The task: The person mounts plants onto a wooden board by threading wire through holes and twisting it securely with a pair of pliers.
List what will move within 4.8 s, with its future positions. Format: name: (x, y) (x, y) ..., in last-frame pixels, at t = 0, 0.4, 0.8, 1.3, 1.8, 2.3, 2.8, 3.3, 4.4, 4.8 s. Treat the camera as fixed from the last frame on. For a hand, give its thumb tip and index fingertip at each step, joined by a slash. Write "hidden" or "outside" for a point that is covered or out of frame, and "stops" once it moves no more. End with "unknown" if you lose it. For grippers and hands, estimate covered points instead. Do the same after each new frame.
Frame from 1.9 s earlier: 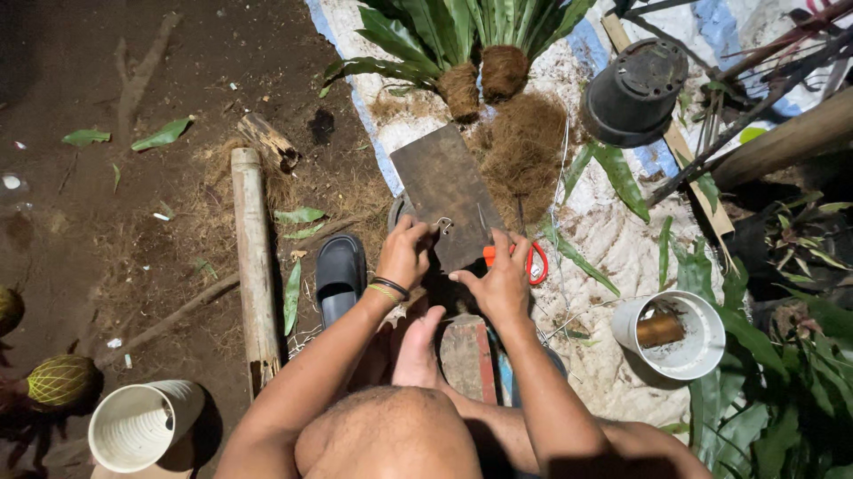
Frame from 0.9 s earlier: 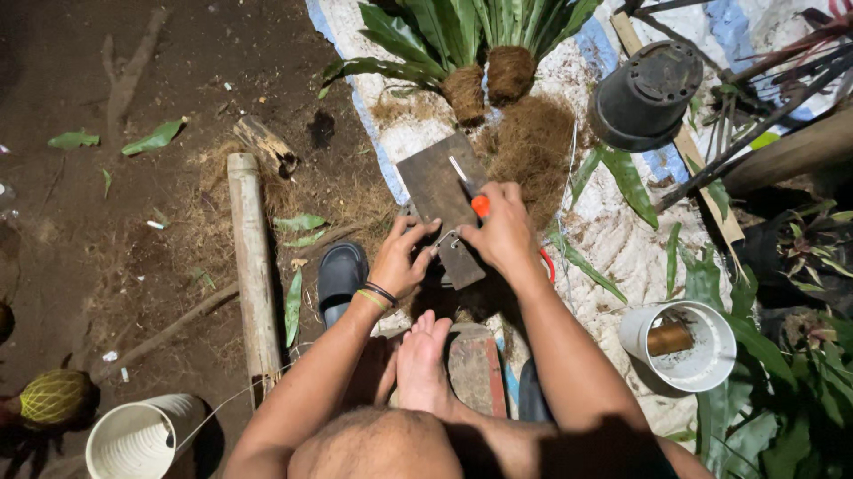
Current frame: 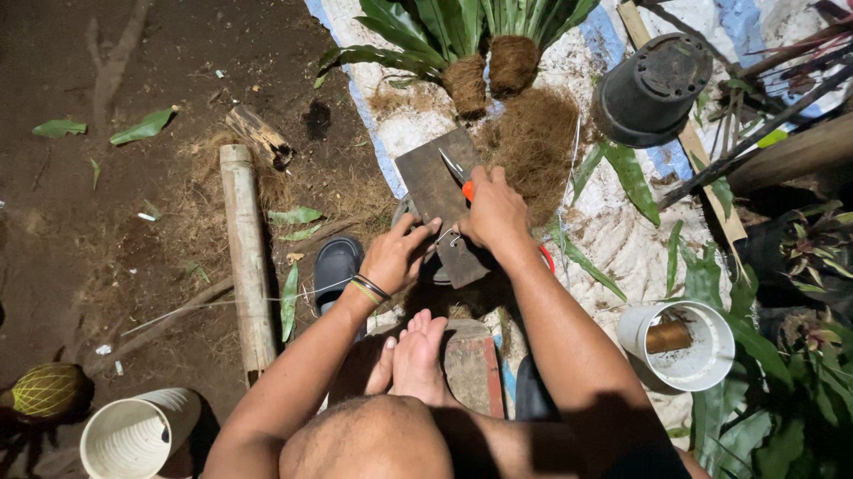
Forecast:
dark wooden board: (449, 204) (451, 202) (467, 202) (474, 203) (452, 209) stops
orange-handled pliers: (468, 189) (470, 187) (554, 266) (540, 252) (533, 235) (505, 292) (480, 275) (493, 288) (472, 280) (466, 279)
bent wire hook: (446, 236) (450, 233) (455, 231) (467, 234) (467, 234) (462, 239) stops
left hand: (430, 249)/(439, 223) (423, 252)/(439, 219) (436, 241)/(395, 164) (428, 201)/(406, 159) (420, 258)/(397, 242) (455, 270)/(452, 268) (457, 271)/(459, 270) (448, 283)/(459, 261) stops
right hand: (467, 228)/(477, 180) (461, 226)/(479, 182) (519, 254)/(548, 254) (526, 239)/(536, 237) (517, 228)/(524, 227) (495, 306)/(507, 282) (477, 287)/(479, 261) (488, 305)/(493, 274) (483, 300)/(493, 284) (481, 299)/(487, 291)

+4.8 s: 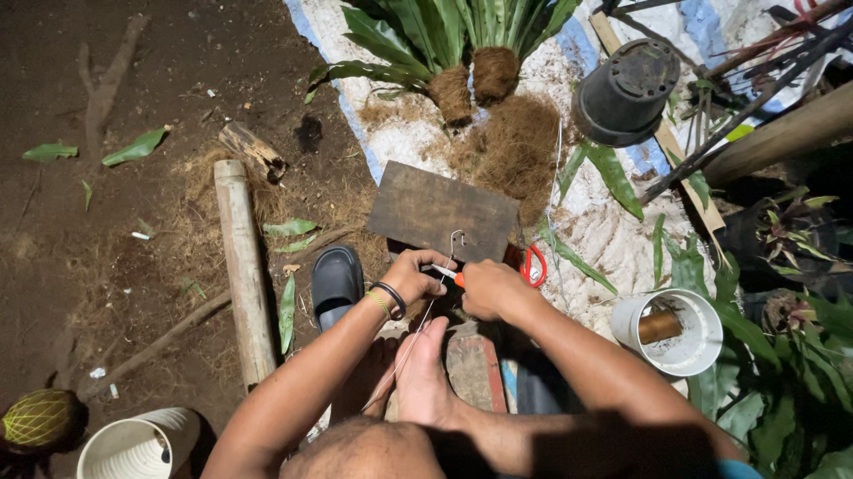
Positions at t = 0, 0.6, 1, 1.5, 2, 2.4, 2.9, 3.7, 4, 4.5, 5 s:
orange-handled pliers: (458, 278) (461, 274) (461, 272) (505, 320) (506, 333) (503, 335) (524, 316) (444, 276) (320, 391) (371, 344) (556, 299)
bent wire hook: (454, 243) (454, 240) (455, 238) (456, 239) (452, 232) (454, 237) (489, 286) (174, 352) outside hidden hidden
left hand: (441, 289)/(453, 267) (441, 284)/(432, 290) (427, 288)/(424, 277) (443, 257)/(437, 258) (439, 250)/(434, 250) (436, 250)/(431, 247) (444, 292)/(440, 284) (173, 402)/(174, 397) outside outside (340, 319)/(352, 305)
right hand: (473, 297)/(479, 290) (479, 294)/(479, 280) (478, 292)/(480, 285) (498, 337)/(498, 329) (496, 346)/(502, 333) (495, 347)/(504, 330) (514, 326)/(508, 312) (436, 313)/(422, 267) (348, 417)/(301, 370) (386, 371)/(357, 323) (542, 312)/(540, 293)

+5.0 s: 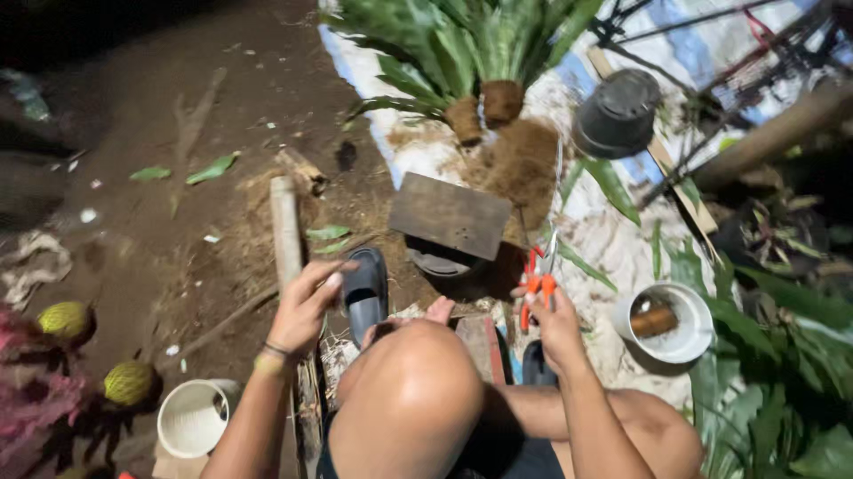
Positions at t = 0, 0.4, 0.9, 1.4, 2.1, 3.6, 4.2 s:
orange-handled pliers: (541, 283) (497, 311) (471, 293) (483, 303) (519, 298) (528, 155) (517, 182)
long thin wire: hidden (371, 244) (350, 201) (423, 229) (500, 218) (490, 124) (491, 130)
left hand: (337, 281)/(350, 272) (442, 241)/(440, 234) (450, 234)/(450, 227) (470, 245)/(470, 245) (510, 233)/(507, 228) (494, 128)/(491, 131) (485, 135)/(487, 135)
right hand: (527, 295)/(527, 279) (491, 326)/(487, 313) (468, 307)/(458, 293) (488, 317)/(460, 307) (540, 306)/(500, 323) (534, 170)/(541, 155) (513, 195)/(498, 190)

